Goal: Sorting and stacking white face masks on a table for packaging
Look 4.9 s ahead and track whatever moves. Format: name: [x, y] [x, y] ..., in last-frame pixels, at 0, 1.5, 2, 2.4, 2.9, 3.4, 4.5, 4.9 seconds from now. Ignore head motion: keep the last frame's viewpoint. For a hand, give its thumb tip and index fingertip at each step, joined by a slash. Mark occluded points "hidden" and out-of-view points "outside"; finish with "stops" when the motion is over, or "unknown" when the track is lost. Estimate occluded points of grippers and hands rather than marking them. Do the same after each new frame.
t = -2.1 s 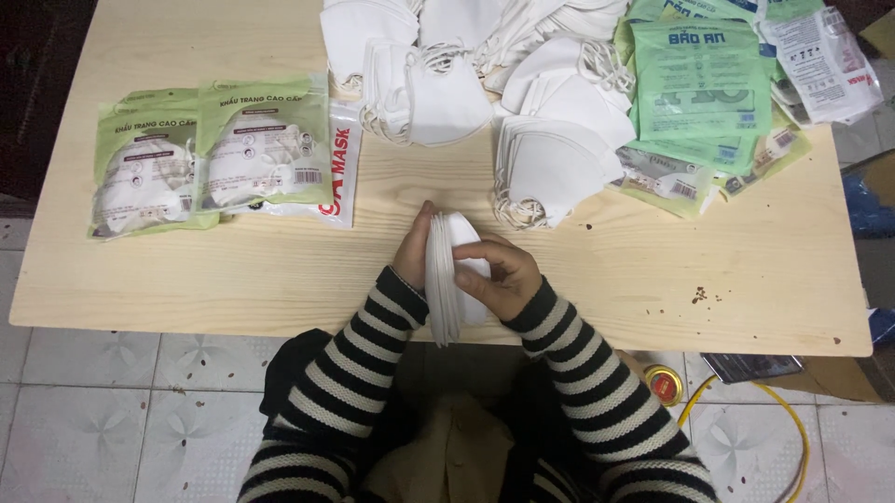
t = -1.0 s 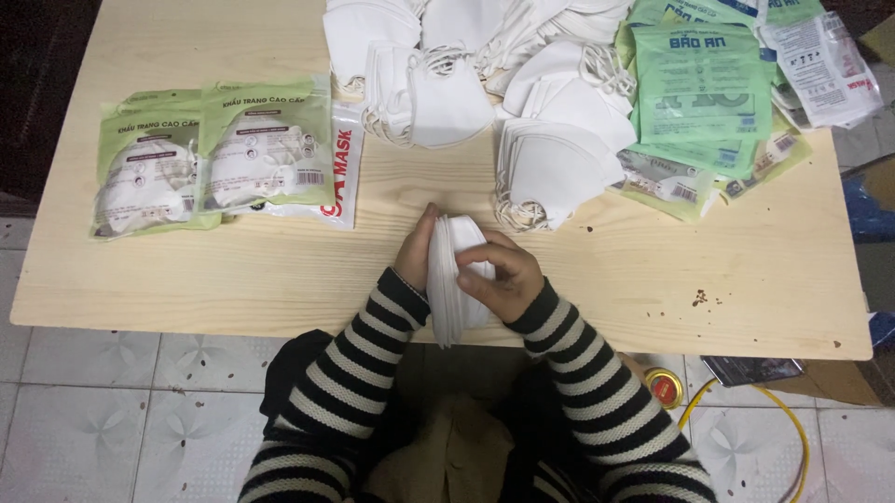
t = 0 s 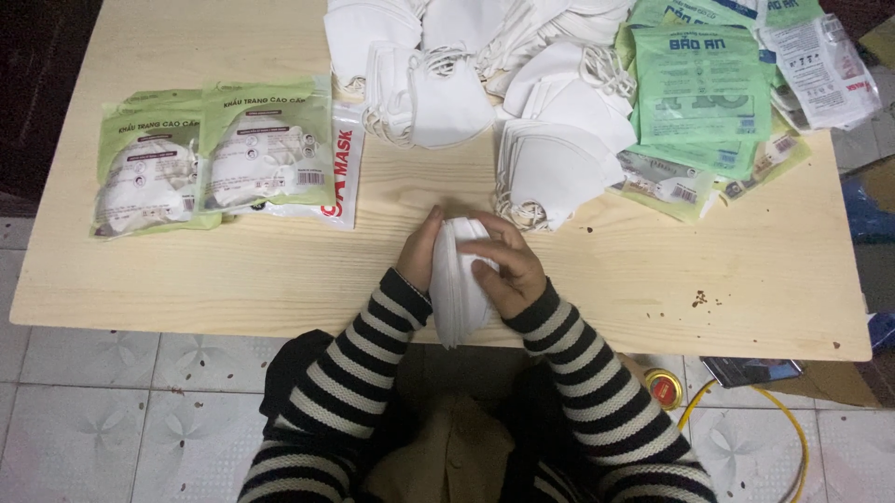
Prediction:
stack of folded white masks: [456, 278] [456, 278] [457, 277] [456, 276] [456, 273] [481, 230] [455, 215] [461, 214]
left hand: [439, 200]/[456, 203] [442, 205]/[457, 202] [438, 202]/[455, 202] [438, 207]/[454, 211] [439, 204]/[455, 206] [425, 205]/[400, 178] [485, 257]/[463, 222] [466, 251]/[456, 246]
right hand: [475, 262]/[462, 246] [473, 259]/[458, 248] [470, 264]/[464, 238] [457, 275]/[458, 247] [458, 272]/[456, 239] [494, 224]/[510, 186] [462, 238]/[491, 192] [480, 241]/[498, 195]

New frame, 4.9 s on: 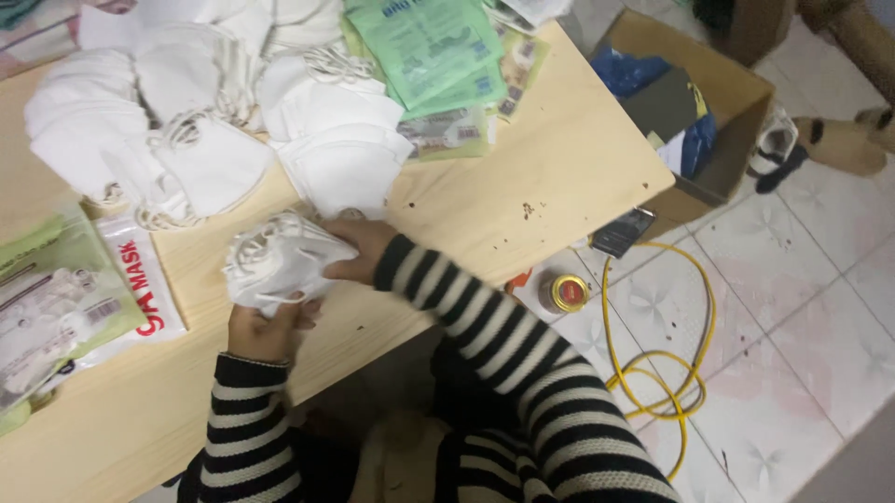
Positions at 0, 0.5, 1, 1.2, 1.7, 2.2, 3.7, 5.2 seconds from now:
stack of folded white masks: [284, 263] [158, 263] [124, 275] [118, 282] [34, 343] [310, 304] [329, 284] hidden
green Bao An 9A mask bag: [427, 45] [427, 45] [425, 38] [435, 52] [327, 234] [322, 233] [235, 310] [274, 373]
left hand: [305, 294]/[297, 293] [195, 274]/[216, 303] [176, 300]/[170, 279] [168, 306]/[160, 282] [112, 363]/[96, 345] [296, 349]/[291, 340] [275, 298]/[279, 289] [251, 385]/[221, 334]
right hand: [316, 276]/[315, 225] [463, 93]/[453, 79] [452, 78]/[450, 73] [447, 52]/[449, 43] [271, 293]/[279, 277] [367, 274]/[356, 267] [352, 292]/[353, 276] [280, 327]/[279, 317]

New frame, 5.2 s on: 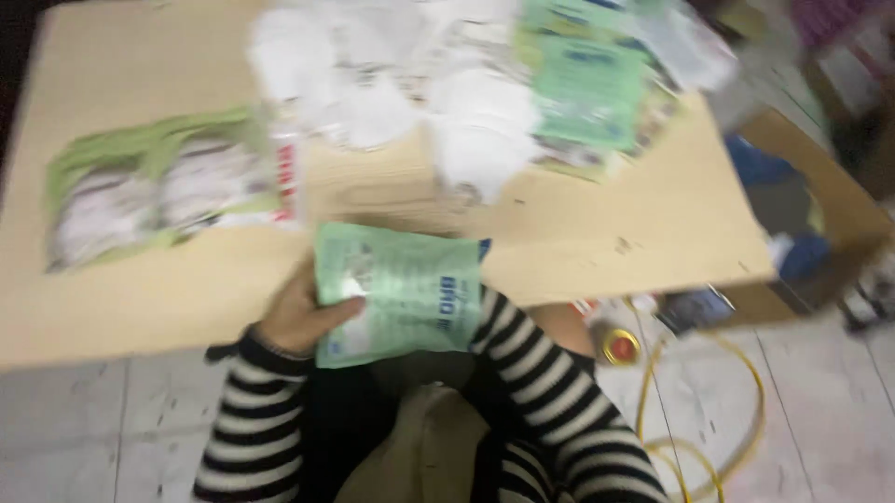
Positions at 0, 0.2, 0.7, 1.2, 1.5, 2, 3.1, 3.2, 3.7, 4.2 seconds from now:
green Bao An 9A mask bag: [400, 293] [339, 294] [109, 191] [135, 191] stops
small bunch of white masks: hidden hidden hidden [464, 160] [460, 167] [443, 194] [416, 228] [412, 229] [402, 216] [403, 219]
white folded face mask: hidden hidden hidden hidden hidden [496, 147] [462, 164] [463, 163] [447, 175] [411, 215]
left hand: [365, 300]/[356, 250] [308, 309]/[297, 286] [146, 245]/[150, 196] [349, 234]/[345, 184] [415, 233]/[420, 211] [388, 199]/[384, 180] [389, 204]/[398, 203] [383, 208]/[391, 207] [378, 195]/[389, 195] [369, 202]/[381, 210]
right hand: [386, 268]/[386, 260] [366, 268]/[364, 249] [421, 243]/[422, 232] [467, 180]/[492, 141] [470, 179]/[489, 143] [460, 180]/[464, 167] [472, 183]/[481, 173] [475, 180]/[480, 177] [453, 193]/[459, 193] [420, 221]/[432, 226]

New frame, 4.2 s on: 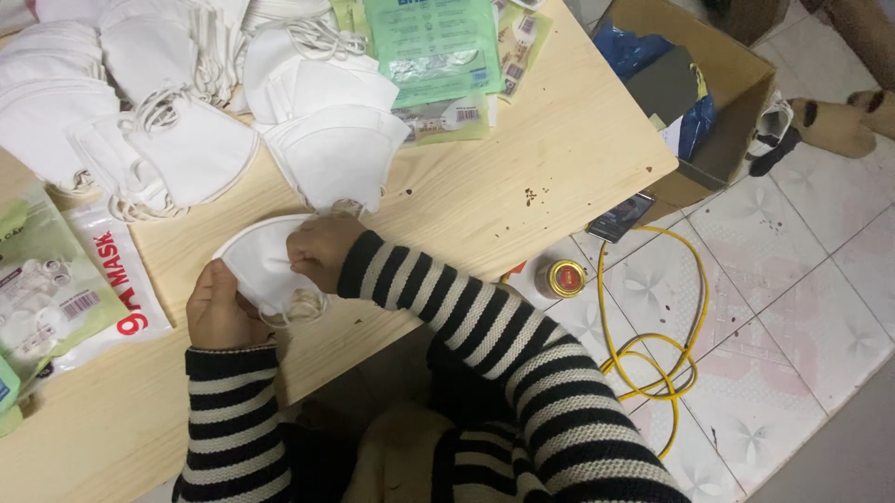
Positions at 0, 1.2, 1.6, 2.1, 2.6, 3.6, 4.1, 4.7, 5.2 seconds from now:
small bunch of white masks: [271, 264] [296, 265] [291, 268] [287, 268] [298, 261] [277, 271] [279, 272] [287, 267] [289, 265]
white folded face mask: [333, 161] [330, 178] [312, 226] [283, 257] hidden hidden hidden hidden hidden
white folded face mask: hidden hidden [319, 151] [319, 151] [319, 151] [301, 206] [284, 251] hidden hidden
left hand: [219, 263]/[240, 265] [247, 254]/[258, 243] [243, 253]/[258, 238] [230, 252]/[249, 239] [244, 252]/[257, 238] [229, 258]/[242, 252] [220, 257]/[235, 247] [235, 261]/[246, 252] [235, 261]/[244, 250]
right hand: [289, 262]/[306, 261] [361, 155]/[363, 147] [336, 187]/[338, 179] [314, 215]/[316, 205] [321, 182]/[326, 170] [328, 177]/[332, 168] [311, 212]/[311, 208] [345, 174]/[341, 156] [347, 170]/[349, 162]

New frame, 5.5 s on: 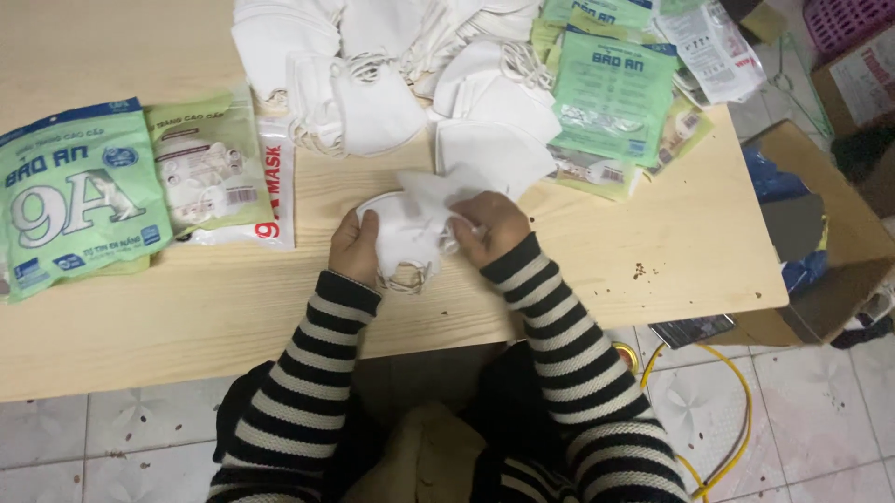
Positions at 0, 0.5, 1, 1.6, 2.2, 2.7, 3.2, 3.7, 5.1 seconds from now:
small bunch of white masks: [400, 235] [404, 241] [407, 239] [373, 213] [379, 216] [427, 258] [412, 228] [412, 232] [414, 239]
white folded face mask: [441, 200] [442, 231] [440, 246] [480, 234] [468, 236] [443, 255] hidden hidden hidden
left hand: [367, 209]/[377, 205] [390, 210]/[400, 203] [390, 203]/[404, 193] [346, 195]/[348, 177] [358, 197]/[367, 177] [411, 224]/[430, 208] [384, 208]/[380, 181] [384, 214]/[401, 200] [388, 213]/[387, 197]
right hand: [450, 221]/[449, 209] [431, 223]/[446, 189] [449, 212]/[451, 203] [484, 214]/[490, 210] [482, 216]/[484, 213] [442, 238]/[449, 223] [486, 171]/[514, 122] [513, 158]/[520, 148] [502, 149]/[510, 144]

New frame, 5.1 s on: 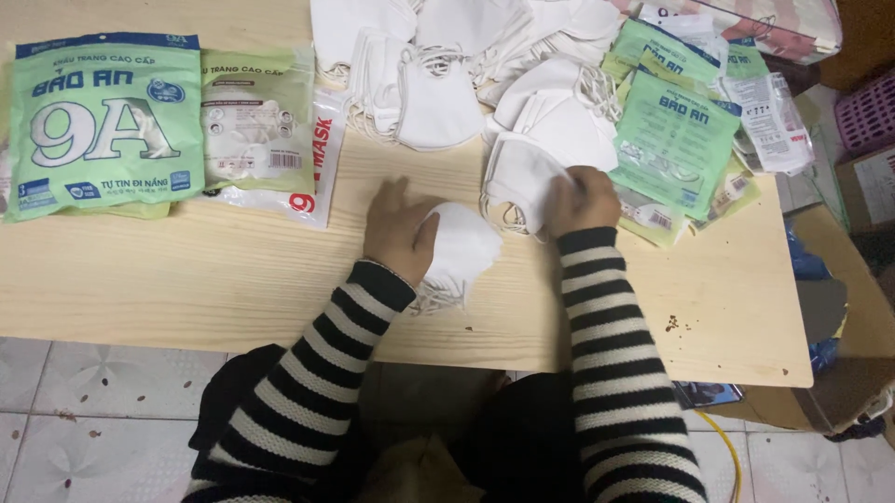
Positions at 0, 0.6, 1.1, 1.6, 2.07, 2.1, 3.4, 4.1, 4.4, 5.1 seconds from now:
small bunch of white masks: [456, 250] [451, 251] [461, 241] [457, 241] [442, 235] [439, 235] [454, 238] [457, 240] [457, 240] [454, 247]
white folded face mask: [529, 176] [481, 234] hidden hidden hidden hidden hidden hidden hidden hidden
white folded face mask: hidden [531, 169] [531, 169] [519, 176] [510, 219] [502, 223] hidden hidden hidden hidden
white folded face mask: hidden hidden hidden hidden [513, 166] [513, 166] [513, 166] [510, 186] [519, 178] [454, 240]
left hand: [436, 217]/[436, 200] [434, 190]/[449, 210] [431, 200]/[444, 200] [434, 199]/[442, 205] [419, 199]/[427, 197] [420, 198]/[428, 195] [433, 200]/[438, 195] stops
right hand: [560, 175]/[568, 173] [507, 220]/[514, 215] [536, 181]/[559, 157] [555, 181]/[566, 173] [547, 191]/[552, 186] [535, 197]/[540, 190] [566, 186]/[566, 181] [530, 205]/[553, 181] [549, 192]/[554, 186] [474, 251]/[481, 216]

